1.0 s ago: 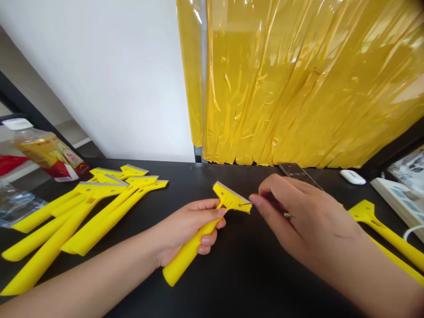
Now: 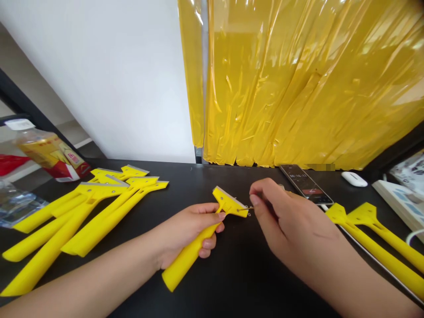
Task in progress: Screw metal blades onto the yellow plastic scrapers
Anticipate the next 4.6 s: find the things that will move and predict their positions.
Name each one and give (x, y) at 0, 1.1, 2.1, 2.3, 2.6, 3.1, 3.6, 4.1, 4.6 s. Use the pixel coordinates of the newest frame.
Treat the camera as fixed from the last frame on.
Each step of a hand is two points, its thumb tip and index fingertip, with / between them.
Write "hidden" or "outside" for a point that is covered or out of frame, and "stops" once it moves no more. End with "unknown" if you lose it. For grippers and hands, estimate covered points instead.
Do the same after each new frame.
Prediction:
yellow plastic scraper: (201, 239) (199, 241) (200, 244) (200, 245) (202, 248) stops
small red-handled screwdriver: (255, 207) (265, 203) (258, 200) (258, 199) (265, 203) (265, 203) (266, 207) (258, 205) (262, 202)
left hand: (229, 215)/(225, 218) (232, 217)/(226, 220) (234, 220)/(226, 226) (234, 222)/(226, 229) (236, 226)/(228, 236) (240, 228)/(229, 235) stops
right hand: (258, 203)/(252, 200) (264, 202)/(255, 193) (258, 195)/(254, 192) (259, 193)/(256, 190) (260, 194)/(260, 192) (262, 203)/(254, 192) (260, 205)/(257, 200) (259, 203)/(254, 196) (261, 202)/(256, 193)

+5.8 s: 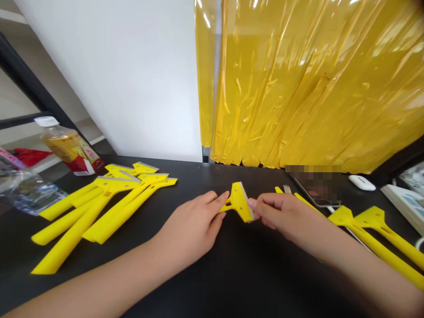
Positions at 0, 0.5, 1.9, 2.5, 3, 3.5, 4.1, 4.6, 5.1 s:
yellow plastic scraper: (225, 208) (227, 210) (363, 284) (363, 284) (363, 284) hidden hidden hidden hidden
yellow plastic scraper: (121, 205) (121, 205) (97, 216) (201, 230) (207, 226) (194, 243) (196, 237) stops
small red-handled screwdriver: hidden hidden (335, 224) (273, 185) (270, 183) (264, 186) (261, 189) stops
metal blade with yellow clamp plate: (244, 200) (243, 201) (289, 207) (289, 207) (289, 207) hidden hidden hidden hidden
left hand: (224, 213)/(233, 196) (224, 215)/(230, 206) (152, 206)/(147, 199) (224, 201)/(226, 196) (221, 199)/(228, 211) (224, 205)/(217, 210) stops
right hand: (250, 204)/(262, 221) (243, 209)/(256, 222) (355, 230)/(323, 207) (275, 178)/(274, 187) (273, 181)/(270, 182) (261, 174)/(261, 183) (261, 183)/(260, 186) (259, 183)/(260, 187) (259, 186)/(260, 191)

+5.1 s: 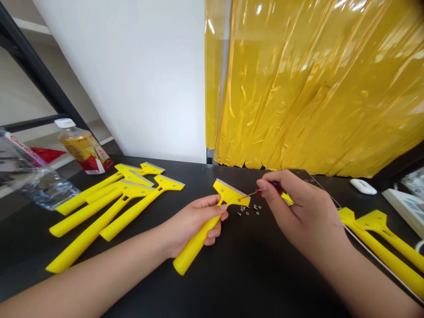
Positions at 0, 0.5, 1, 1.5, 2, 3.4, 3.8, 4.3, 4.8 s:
yellow plastic scraper: (205, 229) (205, 229) (205, 228) (204, 228) (210, 234) (213, 234) (214, 236) (213, 236) (213, 239)
small red-handled screwdriver: (264, 190) (261, 191) (262, 190) (261, 191) (273, 198) (273, 198) (267, 190) (262, 189) (258, 194)
left hand: (229, 206)/(223, 210) (228, 207)/(223, 210) (228, 205)/(223, 209) (227, 206)/(221, 209) (237, 210)/(229, 213) (238, 210)/(233, 213) (240, 213)/(235, 216) (241, 216)/(237, 218) (245, 222)/(238, 223)
right hand: (263, 185)/(264, 190) (261, 188)/(262, 190) (260, 189)/(262, 192) (259, 188)/(265, 194) (265, 194)/(268, 201) (270, 200)/(263, 187) (267, 189)/(263, 182) (261, 190)/(258, 186) (257, 193)/(256, 190)

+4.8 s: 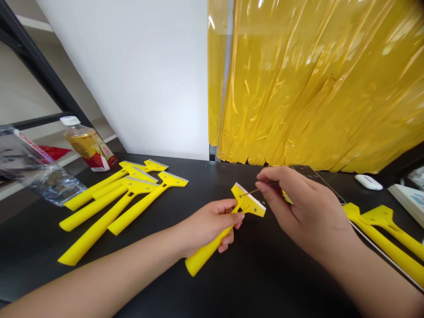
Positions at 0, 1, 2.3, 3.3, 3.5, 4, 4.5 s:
small red-handled screwdriver: (264, 188) (273, 193) (271, 192) (279, 189) stops
left hand: (249, 216)/(243, 218) (250, 217)/(238, 220) (249, 215)/(239, 219) (241, 206)/(235, 209) stops
right hand: (263, 187)/(262, 185) (268, 193)/(260, 184) (263, 194)/(257, 182) (278, 186)/(271, 178) (275, 187)/(269, 179) (278, 186)/(272, 173) (273, 187)/(270, 177)

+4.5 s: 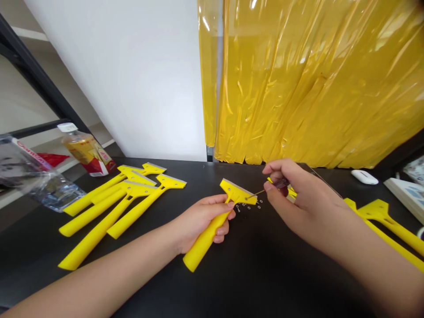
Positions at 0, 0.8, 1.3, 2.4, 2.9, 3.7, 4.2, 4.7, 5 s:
yellow plastic scraper: (214, 227) (223, 209) (224, 206) hidden (396, 228) stops
yellow plastic scraper: (144, 204) (144, 204) (144, 204) (144, 204) (142, 202) (212, 218) (209, 221) stops
metal blade with yellow clamp plate: hidden (239, 199) (274, 184) (268, 185) stops
left hand: (237, 204)/(231, 207) (223, 213)/(230, 198) (222, 212)/(228, 197) (187, 211)/(189, 181) (149, 204)/(148, 200) (230, 214)/(229, 195) (230, 205)/(229, 194) (232, 209)/(233, 199) (231, 208)/(229, 194)
right hand: (267, 185)/(264, 176) (241, 209)/(250, 220) (279, 193)/(291, 202) unknown

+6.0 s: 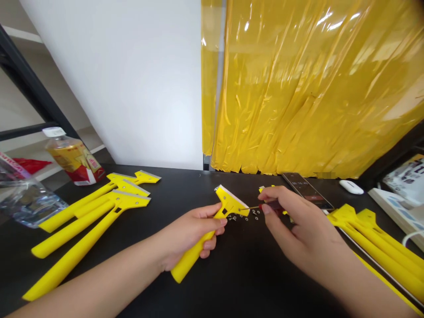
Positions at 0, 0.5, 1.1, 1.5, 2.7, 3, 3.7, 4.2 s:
yellow plastic scraper: (205, 236) (206, 237) (208, 236) (208, 237) (212, 248) stops
small red-handled screwdriver: (266, 207) (270, 211) (270, 207) (272, 210) (270, 205) (268, 207) (262, 212) (258, 205)
left hand: (232, 222)/(233, 215) (232, 221)/(226, 206) (234, 224)/(230, 207) (234, 224)/(234, 210) (239, 230)/(242, 226) (240, 231)/(240, 231) (241, 233)/(242, 231) (237, 227)/(236, 226)
right hand: (265, 209)/(261, 203) (266, 208)/(263, 203) (269, 208)/(262, 197) (266, 207)/(264, 195) (272, 209)/(269, 199) (268, 210)/(264, 198) (265, 211)/(257, 209) (255, 202)/(250, 198)

